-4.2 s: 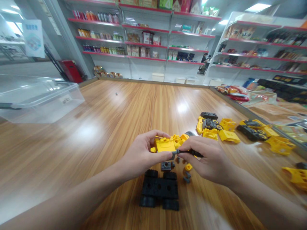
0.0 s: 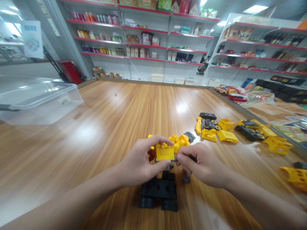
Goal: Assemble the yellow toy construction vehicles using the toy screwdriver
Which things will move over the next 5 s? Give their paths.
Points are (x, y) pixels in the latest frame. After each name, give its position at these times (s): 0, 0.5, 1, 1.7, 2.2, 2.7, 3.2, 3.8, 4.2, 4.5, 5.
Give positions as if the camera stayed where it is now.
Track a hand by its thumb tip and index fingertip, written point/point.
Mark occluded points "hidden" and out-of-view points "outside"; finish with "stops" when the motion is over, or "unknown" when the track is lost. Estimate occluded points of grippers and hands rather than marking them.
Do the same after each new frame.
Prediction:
yellow toy truck cab with gray roof: (165, 152) (164, 152) (164, 152) (159, 142) (167, 147) (170, 156) (161, 132) (158, 129) (159, 131) (163, 133) (171, 139)
black toy screwdriver: (189, 158) (189, 158) (189, 158) (190, 152) (192, 153) (194, 148) (196, 139) (197, 136) (196, 136) stops
left hand: (171, 162)/(172, 147) (171, 160)/(172, 146) (170, 161)/(172, 146) (158, 135)/(163, 134) (166, 143)/(172, 137) (172, 151)/(178, 146) (154, 129)/(162, 132) (150, 126)/(156, 129) (152, 130)/(161, 133) (159, 137)/(164, 135) (169, 147)/(166, 137)
right hand: (178, 157)/(182, 169) (180, 160)/(179, 164) (178, 159)/(182, 167) (178, 156)/(174, 140) (176, 156)/(175, 141) (178, 148)/(178, 151) (186, 137)/(186, 136) (192, 135)/(193, 134) (191, 136)/(192, 132) (191, 137)/(192, 138) (183, 135)/(184, 140)

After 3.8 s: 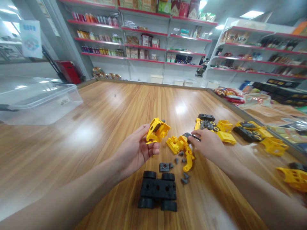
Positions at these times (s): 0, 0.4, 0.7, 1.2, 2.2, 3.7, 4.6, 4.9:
yellow toy truck cab with gray roof: (157, 130) (159, 132) (163, 134) (170, 140) (162, 132) (159, 131) (163, 136) (163, 137)
black toy screwdriver: (196, 137) (195, 137) (194, 137) (194, 136) (179, 153) (193, 141) (192, 141) (195, 136)
gray toy seat insert: (187, 136) (188, 137) (189, 137) (183, 137) (161, 159) (172, 141) (176, 141) (180, 139)
left hand: (150, 127)/(156, 130) (152, 131)/(161, 133) (159, 138)/(164, 135) (168, 148)/(165, 138) (162, 138)/(159, 132) (158, 136)/(165, 136) (165, 144)/(169, 143) (165, 147)/(164, 139)
right hand: (191, 136)/(192, 134) (190, 137)/(191, 133) (190, 138)/(191, 139) (182, 136)/(184, 140) (169, 154)/(170, 156) (180, 141)/(176, 136) (178, 141)/(176, 136) (183, 136)/(185, 132)

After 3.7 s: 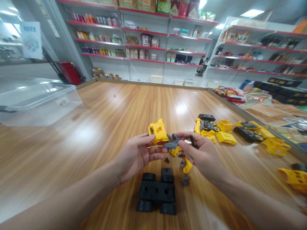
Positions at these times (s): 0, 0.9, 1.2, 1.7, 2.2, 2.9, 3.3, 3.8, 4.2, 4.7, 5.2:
yellow toy truck cab with gray roof: (158, 132) (163, 136) (162, 138) (173, 148) (172, 146) (169, 156) (170, 157) (160, 141) stops
black toy screwdriver: (193, 142) (192, 141) (195, 136) (189, 143) (189, 151) (188, 159) (189, 160) (179, 165) (180, 162) (181, 160) (189, 161)
gray toy seat insert: (172, 142) (175, 142) (179, 140) hidden hidden hidden hidden hidden hidden hidden hidden
gray toy grille plate: (167, 172) (167, 172) (167, 172) (167, 172) (167, 172) (167, 172) (167, 172) (167, 172) (167, 167) (171, 164) (173, 162)
left hand: (157, 137)/(165, 137) (164, 145)/(168, 143) (164, 148)/(163, 140) (166, 158)/(168, 145) (167, 155)/(168, 136) (172, 177)/(171, 134) (166, 166)/(173, 140) (164, 146)/(163, 136) (155, 148)/(160, 136) (150, 149)/(159, 135) (152, 148)/(160, 134)
right hand: (179, 142)/(175, 137) (178, 142)/(176, 137) (182, 137)/(184, 133) (177, 143)/(179, 150) (179, 141)/(179, 153) (176, 153)/(175, 153) (177, 157)/(173, 154) (173, 170)/(169, 171) (174, 167)/(171, 164) (175, 164)/(176, 163) (179, 160)/(169, 160)

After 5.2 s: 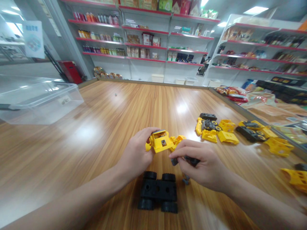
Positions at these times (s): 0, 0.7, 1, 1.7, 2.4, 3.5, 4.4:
yellow toy truck cab with gray roof: (161, 141) (166, 152) (169, 156) (171, 158) (168, 151) (165, 148) (164, 149)
black toy screwdriver: (191, 160) (195, 155) (195, 152) (197, 151) (193, 148) (189, 150) (189, 151)
gray toy grille plate: (175, 161) (176, 151) (179, 151) (180, 154) (174, 151) (167, 150) (169, 151)
left hand: (153, 147)/(161, 133) (162, 154)/(167, 144) (161, 159)/(167, 149) (162, 162)/(167, 152) (164, 154)/(165, 147) (153, 153)/(164, 141) (155, 152)/(162, 143)
right hand: (181, 159)/(170, 159) (181, 153)/(173, 145) (176, 156)/(177, 145) (180, 149)/(182, 149) (178, 149)/(175, 148) (181, 149)/(178, 150) (179, 151)/(177, 148)

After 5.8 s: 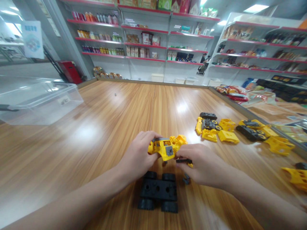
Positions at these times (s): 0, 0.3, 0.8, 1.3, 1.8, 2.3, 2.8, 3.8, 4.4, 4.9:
yellow toy truck cab with gray roof: (163, 148) (162, 143) (161, 142) (161, 142) (164, 151) (168, 148) (167, 147) (161, 147) stops
black toy screwdriver: (184, 161) (179, 161) (176, 156) (181, 151) (188, 152) (195, 151) (193, 151) (188, 153) (187, 153) (187, 156)
gray toy grille plate: (169, 151) (166, 145) (164, 143) (164, 143) (171, 153) (172, 149) (171, 148) (170, 150) stops
small gray toy screw: (165, 164) (165, 164) (167, 154) (169, 153) (170, 151) (173, 148) (174, 148) (172, 151) stops
left hand: (156, 150)/(162, 142) (154, 147)/(159, 137) (153, 145)/(157, 136) (154, 145)/(157, 135) (161, 154)/(165, 146) (170, 155)/(168, 146) (165, 154)/(166, 145) (161, 149)/(165, 139) (163, 150)/(166, 140) (164, 152)/(167, 141)
right hand: (180, 163)/(181, 165) (174, 163)/(172, 161) (173, 157)/(171, 156) (175, 150)/(175, 153) (174, 154)/(176, 158) (183, 147)/(182, 146) (183, 152)/(181, 151) (180, 154)/(177, 153) (180, 156)/(179, 156) (179, 157)/(181, 161)

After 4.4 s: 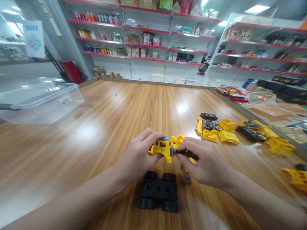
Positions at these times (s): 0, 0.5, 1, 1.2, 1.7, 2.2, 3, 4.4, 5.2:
yellow toy truck cab with gray roof: (162, 148) (163, 149) (163, 150) (163, 150) (163, 150) (163, 150) (163, 150) (163, 148) (169, 155)
left hand: (164, 150)/(167, 140) (164, 152)/(168, 141) (165, 153)/(168, 142) (165, 153)/(168, 142) (165, 153)/(168, 141) (164, 153)/(169, 141) (166, 154)/(168, 142) (164, 150)/(167, 138) (167, 162)/(172, 141)
right hand: (181, 156)/(179, 156) (180, 157)/(181, 161) (180, 155)/(182, 162) (179, 158)/(178, 158) (179, 157)/(180, 161) (179, 158)/(181, 164) (179, 159)/(183, 166) (178, 152)/(180, 163) (172, 160)/(172, 151)

